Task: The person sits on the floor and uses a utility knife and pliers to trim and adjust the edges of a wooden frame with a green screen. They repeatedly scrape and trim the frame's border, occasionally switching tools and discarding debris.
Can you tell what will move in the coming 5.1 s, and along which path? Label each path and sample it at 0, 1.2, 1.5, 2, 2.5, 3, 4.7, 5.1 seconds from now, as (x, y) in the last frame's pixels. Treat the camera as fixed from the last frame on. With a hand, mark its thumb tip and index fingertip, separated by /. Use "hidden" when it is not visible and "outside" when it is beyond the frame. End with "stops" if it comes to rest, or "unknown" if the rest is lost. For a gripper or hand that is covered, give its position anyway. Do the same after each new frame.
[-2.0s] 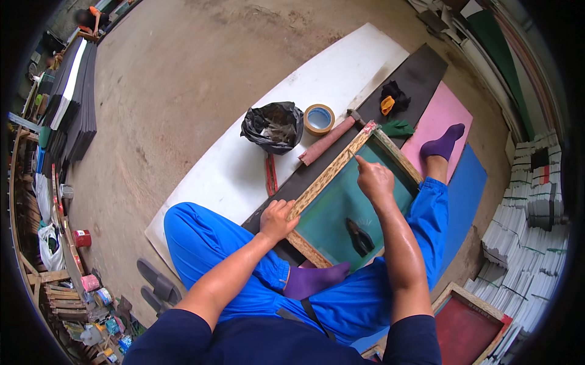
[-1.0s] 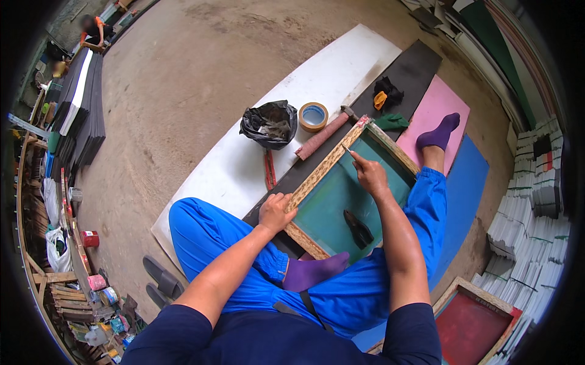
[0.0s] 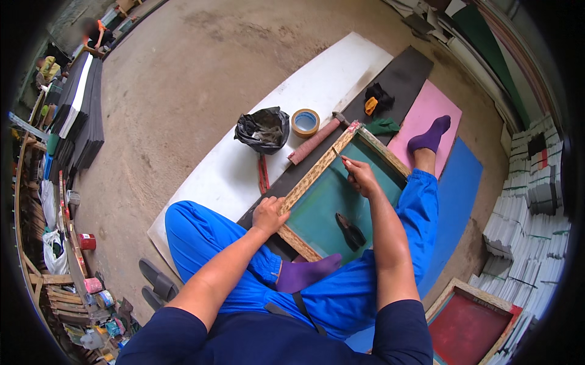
thin metal-bladed hand tool: (341, 156) (340, 158) (339, 159) (293, 164) (292, 166) (341, 161) stops
left hand: (289, 213)/(283, 199) (290, 213)/(285, 199) (292, 212)/(285, 201) (285, 151)/(285, 149) (273, 141)/(273, 145) (272, 135)/(266, 137) (293, 213)/(288, 202) (294, 209)/(288, 199)
right hand: (346, 163)/(341, 159) (344, 168)/(344, 160) (343, 171)/(343, 161) (306, 181)/(300, 168) (303, 183)/(299, 171) (344, 173)/(345, 161) (341, 179)/(341, 171) (343, 172)/(342, 163)

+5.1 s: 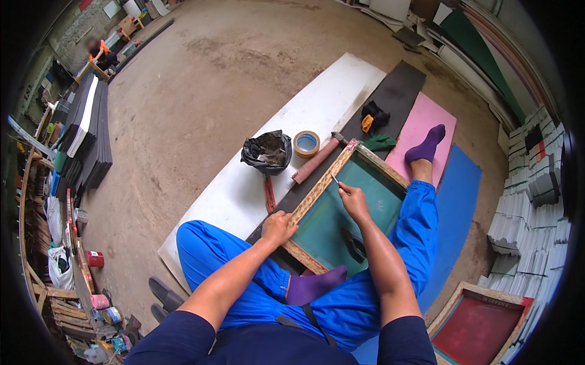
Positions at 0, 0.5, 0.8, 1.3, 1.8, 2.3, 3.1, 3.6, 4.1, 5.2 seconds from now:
right hand: (340, 189)/(339, 180) (336, 190)/(337, 182) (340, 184)/(334, 183) (338, 198)/(336, 190) (337, 199)/(336, 191) (335, 199)/(335, 191) (336, 192)/(335, 187) (337, 199)/(336, 191) (338, 200)/(337, 193) (333, 201)/(334, 192)

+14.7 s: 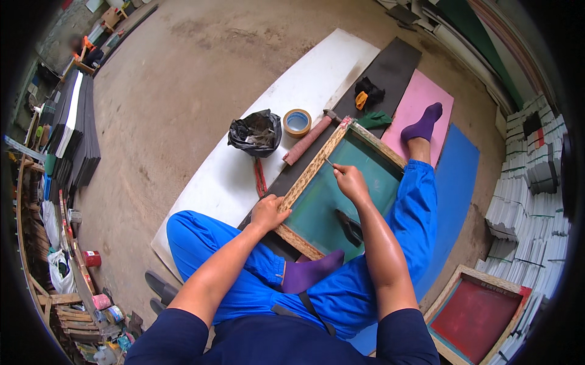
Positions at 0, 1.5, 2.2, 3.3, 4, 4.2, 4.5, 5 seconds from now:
thin metal-bladed hand tool: (330, 163) (336, 151) stops
left hand: (290, 211)/(284, 199) (313, 185)/(306, 177) stops
right hand: (336, 170)/(335, 165) (340, 162)/(339, 154) (340, 164)/(342, 154) (340, 163)/(339, 153) (340, 161)/(340, 153) (338, 158)/(337, 150) stops

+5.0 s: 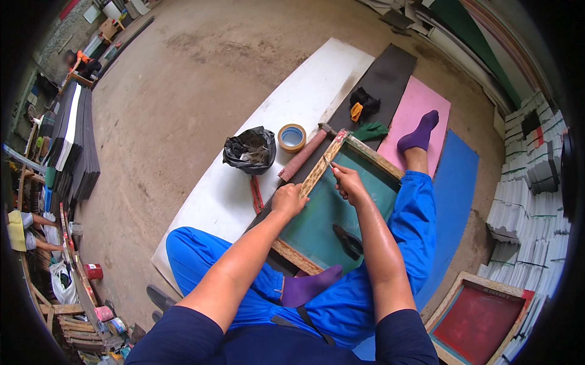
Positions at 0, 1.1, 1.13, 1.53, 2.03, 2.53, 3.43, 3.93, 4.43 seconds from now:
right hand: (334, 170)/(332, 165) (333, 183)/(331, 175) (333, 183)/(331, 175) (332, 182)/(333, 174) (332, 174)/(332, 168) (338, 180)/(336, 172) (333, 180)/(333, 172) (337, 176)/(335, 171) (336, 183)/(335, 174)

